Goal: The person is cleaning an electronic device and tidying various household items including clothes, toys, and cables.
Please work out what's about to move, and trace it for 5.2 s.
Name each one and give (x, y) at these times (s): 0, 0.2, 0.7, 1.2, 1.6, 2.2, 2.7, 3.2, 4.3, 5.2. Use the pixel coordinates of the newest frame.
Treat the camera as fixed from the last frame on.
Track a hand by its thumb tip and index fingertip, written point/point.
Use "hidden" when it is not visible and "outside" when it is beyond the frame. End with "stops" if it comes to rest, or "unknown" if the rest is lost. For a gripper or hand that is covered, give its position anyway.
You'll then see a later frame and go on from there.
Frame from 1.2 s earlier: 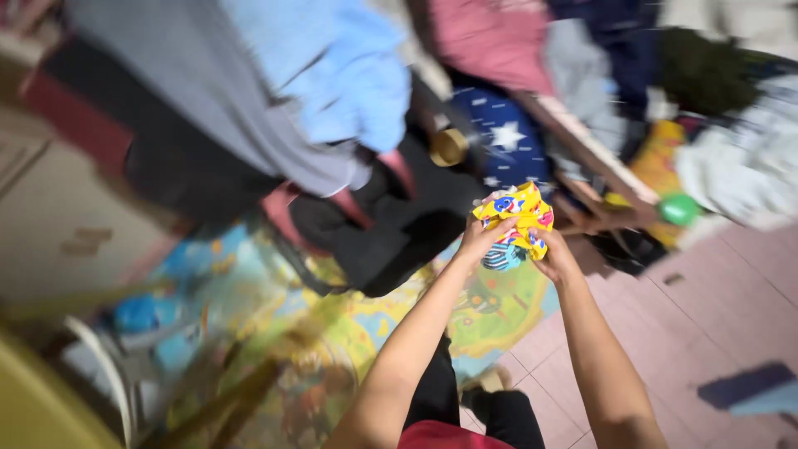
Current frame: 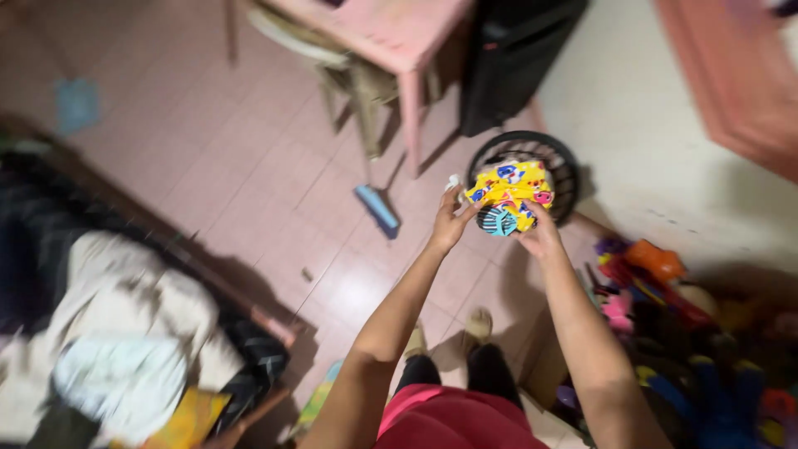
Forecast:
bundle of yellow patterned and blue striped clothes: (509, 197) (536, 180) (520, 199) stops
left hand: (480, 205)/(462, 184) (512, 178)/(496, 162) (466, 168)/(440, 154) (267, 347)/(231, 356) outside outside outside outside outside outside
right hand: (526, 200)/(519, 192) (568, 168)/(559, 168) (482, 165)/(494, 140) (280, 335)/(253, 300) outside outside outside outside outside outside

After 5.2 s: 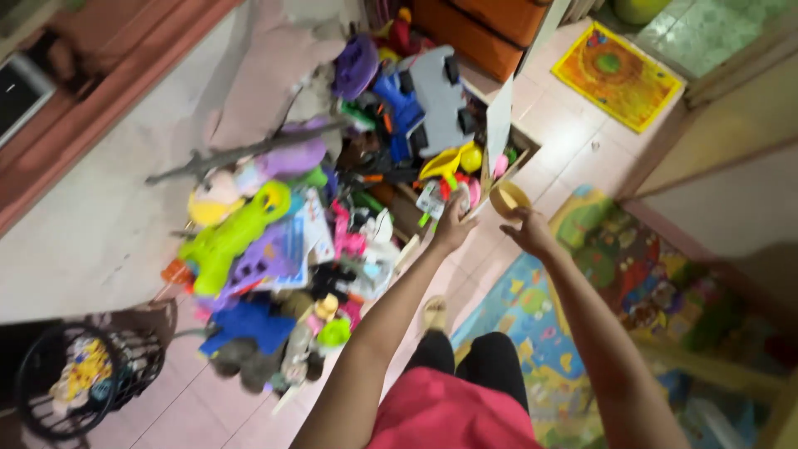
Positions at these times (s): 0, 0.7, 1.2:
small mustard-yellow bowl: (510, 200) (511, 141) (509, 137)
left hand: (482, 219)/(466, 190) (514, 143)/(505, 129) (514, 137)/(507, 124)
right hand: (501, 227)/(506, 214) (506, 155)/(507, 154) (507, 159)/(509, 154)

